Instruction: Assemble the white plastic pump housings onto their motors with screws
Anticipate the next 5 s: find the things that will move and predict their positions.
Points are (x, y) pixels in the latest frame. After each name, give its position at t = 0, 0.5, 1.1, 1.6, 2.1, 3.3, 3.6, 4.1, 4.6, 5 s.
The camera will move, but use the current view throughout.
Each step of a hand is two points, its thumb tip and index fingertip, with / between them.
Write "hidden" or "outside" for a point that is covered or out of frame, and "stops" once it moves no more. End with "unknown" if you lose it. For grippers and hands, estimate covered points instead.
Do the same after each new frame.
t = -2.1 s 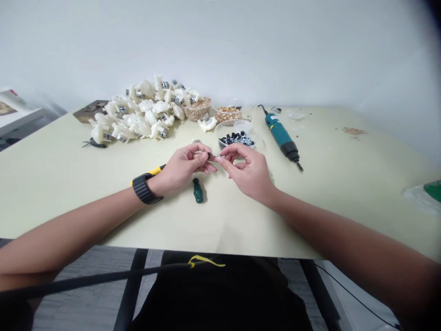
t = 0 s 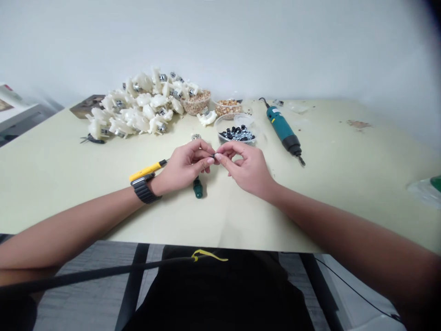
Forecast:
left hand: (220, 159)/(212, 156) (222, 158)/(212, 154) (222, 158)/(213, 154) (220, 162)/(209, 157) (220, 163)/(211, 158) (222, 169)/(211, 162) (220, 169)/(213, 162) (221, 168)/(213, 162) (221, 169)/(215, 162) (223, 161)/(214, 158)
right hand: (215, 155)/(217, 156) (215, 155)/(218, 155) (214, 157)/(218, 156) (215, 157)/(217, 160) (217, 155)/(218, 162) (217, 155)/(222, 168) (215, 153)/(226, 169) (215, 154)/(225, 170) (216, 147)/(225, 172) (218, 155)/(220, 163)

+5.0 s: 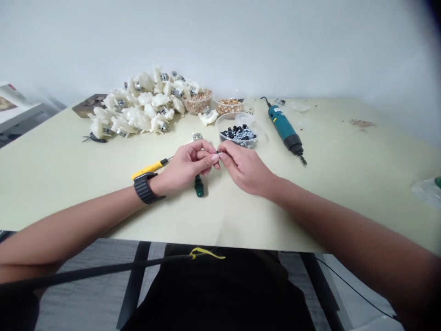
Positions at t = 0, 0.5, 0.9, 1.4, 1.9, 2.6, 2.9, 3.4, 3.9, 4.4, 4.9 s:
green-handled screwdriver: (199, 185) (199, 185) (199, 185) (215, 176) (226, 151) (235, 147) stops
small black plastic fitting: (216, 153) (216, 160) (211, 146) (205, 140) (200, 138) (202, 143) stops
left hand: (224, 161)/(214, 157) (219, 167)/(214, 164) (220, 152)/(210, 148) (208, 143)/(204, 140) (205, 142)/(200, 142) (204, 144)/(200, 148) stops
right hand: (219, 155)/(221, 162) (214, 151)/(226, 169) (216, 153)/(226, 168) (215, 177)/(216, 177) (227, 147)/(235, 158) (228, 152)/(233, 146) (230, 152)/(233, 147) (229, 153)/(233, 147) (228, 153)/(233, 147) (229, 153)/(232, 147) (229, 151)/(236, 150)

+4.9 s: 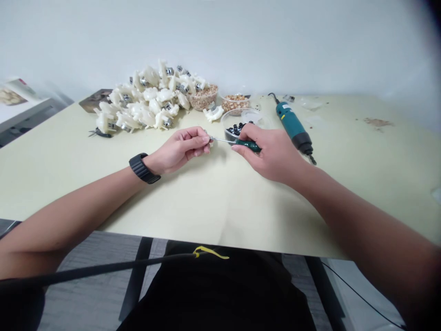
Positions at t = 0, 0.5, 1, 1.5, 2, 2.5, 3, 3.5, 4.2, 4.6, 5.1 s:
green-handled screwdriver: (244, 144) (248, 145) (254, 145) (257, 145) (254, 153) (254, 155) (254, 158) (256, 157) (257, 158) (260, 157) (244, 158)
small black plastic fitting: (210, 140) (213, 141) (214, 142) (216, 143) (220, 151) (220, 153) (221, 154) (220, 154) (221, 156) (222, 158) (219, 153)
left hand: (211, 139)/(207, 143) (215, 142)/(212, 146) (217, 144)/(212, 148) (219, 147)/(214, 150) (226, 156)/(218, 156) (226, 157)/(219, 158) (226, 159)/(219, 159) (227, 160)/(219, 160) (227, 162)/(220, 161) (226, 164)/(221, 163) (228, 160)/(218, 154)
right hand: (235, 148)/(242, 147) (235, 150)/(248, 145) (235, 146)/(247, 149) (237, 149)/(249, 150) (238, 161)/(251, 157) (239, 163)/(251, 155) (238, 164)/(249, 160) (238, 160)/(248, 166) (240, 162)/(247, 164) (239, 158)/(249, 167) (243, 162)/(239, 155)

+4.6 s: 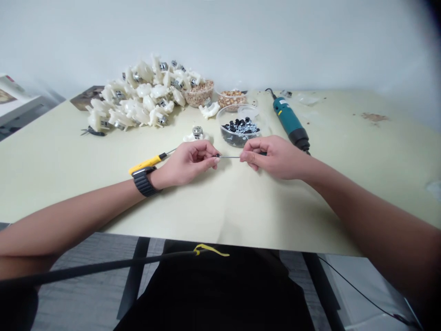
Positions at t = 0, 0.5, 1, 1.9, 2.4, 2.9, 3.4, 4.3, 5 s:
green-handled screwdriver: (256, 154) (241, 155) stops
small black plastic fitting: (218, 155) (215, 151) (222, 154) (231, 142) (223, 152) (225, 153) (229, 155) (223, 143) (221, 146)
white pump housing with motor: (197, 134) (197, 134) (197, 134) (200, 144) (206, 153) (207, 152) (213, 158) (216, 153) (233, 146)
left hand: (223, 162)/(217, 161) (224, 158)/(214, 151) (231, 172)/(222, 156) (206, 155)/(209, 133) (214, 164)/(214, 144) (217, 163)/(214, 143) (220, 169)/(218, 143) (228, 163)/(218, 136) (226, 159)/(213, 146)
right hand: (235, 156)/(246, 165) (240, 159)/(236, 152) (220, 160)/(223, 160) (230, 149)/(232, 145) (223, 157)/(222, 152) (223, 159)/(222, 153) (232, 156)/(225, 158) (220, 171)/(222, 145) (229, 155)/(218, 144)

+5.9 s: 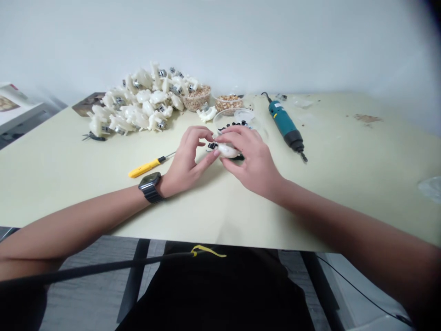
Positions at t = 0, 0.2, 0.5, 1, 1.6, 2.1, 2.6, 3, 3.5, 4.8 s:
green-handled screwdriver: (238, 158) (238, 158) (238, 158) (238, 158) (238, 158) (232, 155) (242, 149) (235, 151) (234, 154) (237, 161)
small black plastic fitting: (212, 145) (211, 143) (209, 140) (209, 137) (208, 137) (198, 136) (196, 143) (196, 144) (196, 145) (199, 156)
white pump housing with motor: (227, 149) (225, 149) (222, 149) (221, 147) (219, 147) (206, 152) (202, 163) (203, 164) (202, 166) (203, 175)
left hand: (220, 154)/(213, 141) (217, 151)/(212, 139) (216, 148)/(210, 138) (219, 145)/(209, 135) (217, 146)/(207, 137) (204, 144)/(199, 137) (200, 152)/(200, 143) (201, 153)/(200, 146) (201, 156)/(201, 147) (202, 164)/(203, 158)
right hand: (227, 155)/(214, 144) (223, 154)/(212, 142) (220, 154)/(211, 141) (218, 152)/(210, 137) (215, 154)/(208, 137) (230, 156)/(229, 153) (233, 149)/(235, 155) (228, 154)/(226, 154) (227, 157)/(224, 157) (224, 166)/(234, 164)

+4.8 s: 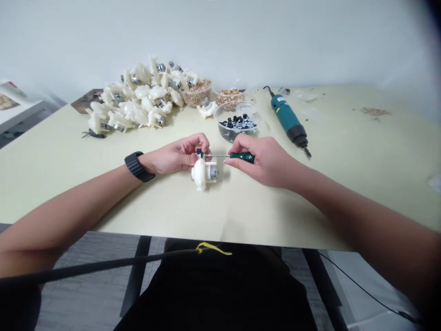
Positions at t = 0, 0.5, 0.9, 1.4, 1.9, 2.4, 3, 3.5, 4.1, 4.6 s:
green-handled screwdriver: (238, 156) (239, 160) (238, 159) (238, 161) (237, 160) (238, 158) (227, 163) (236, 153) (237, 150) (238, 146)
small black plastic fitting: (199, 152) (201, 153) (200, 154) (199, 153) (198, 153) (200, 154) (199, 154) (202, 141) (206, 133) (203, 137)
white pump housing with motor: (203, 172) (204, 175) (202, 175) (202, 174) (202, 174) (202, 174) (202, 175) (210, 160) (210, 151) (206, 156)
left hand: (203, 160)/(203, 154) (204, 165)/(207, 157) (202, 165)/(205, 156) (203, 165)/(204, 156) (202, 164)/(204, 155) (203, 165)/(204, 157) (204, 165)/(205, 157) (207, 146)/(209, 141) (224, 165)/(222, 145) (206, 172)/(213, 149)
right hand: (225, 162)/(235, 160) (221, 172)/(234, 164) (225, 165)/(237, 163) (222, 170)/(235, 164) (223, 164)/(233, 170) (222, 164)/(232, 166) (217, 160)/(232, 174) (213, 165)/(221, 155) (214, 153)/(224, 150) (226, 149)/(228, 151)

